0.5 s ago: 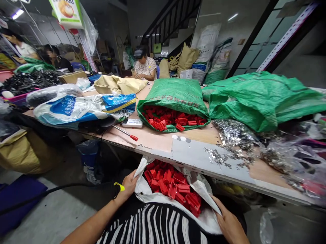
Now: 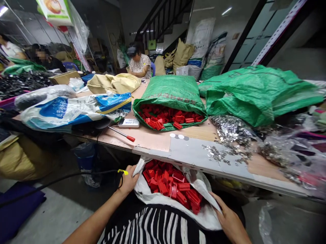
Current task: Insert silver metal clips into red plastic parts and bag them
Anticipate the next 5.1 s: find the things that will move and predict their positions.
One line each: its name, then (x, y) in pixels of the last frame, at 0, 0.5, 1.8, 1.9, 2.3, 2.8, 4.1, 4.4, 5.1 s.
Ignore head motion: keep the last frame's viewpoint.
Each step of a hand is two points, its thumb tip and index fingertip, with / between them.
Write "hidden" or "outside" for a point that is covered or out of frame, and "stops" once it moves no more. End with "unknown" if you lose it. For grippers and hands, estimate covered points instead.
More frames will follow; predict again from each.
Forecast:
white printed woven sack of red plastic parts: (172, 190) (172, 187) (174, 195) (175, 195) (174, 193) (178, 192) hidden (167, 174) (177, 184)
small pointed metal tool with yellow band: hidden hidden hidden hidden hidden hidden (205, 136) (205, 137) (212, 143)
right hand: (214, 205)/(207, 192) (213, 204)/(208, 192) (210, 210)/(205, 204) (211, 210)/(205, 204) (211, 202)/(210, 197) (231, 192)/(225, 185) (207, 138)/(202, 135) (207, 137)/(203, 136) (234, 156)/(231, 152)

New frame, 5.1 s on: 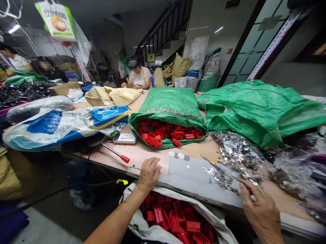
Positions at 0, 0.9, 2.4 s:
left hand: (159, 167)/(160, 160) (159, 171)/(164, 163) (160, 174)/(164, 164)
right hand: (241, 186)/(237, 179) (251, 183)/(248, 181) (241, 189)/(241, 192)

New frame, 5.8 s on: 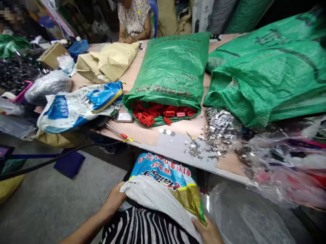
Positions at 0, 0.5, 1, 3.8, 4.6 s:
white printed woven sack of red plastic parts: (163, 190) (150, 189) (119, 195) (97, 167) (100, 160)
left hand: (129, 192)/(129, 191) (116, 194)/(117, 190) (82, 222)/(90, 205) (80, 182)/(81, 181) (85, 165)/(82, 158)
right hand: (193, 214)/(191, 213) (178, 219)/(178, 218) (153, 195)/(149, 191) (116, 147)/(117, 146) (129, 152)/(131, 154)

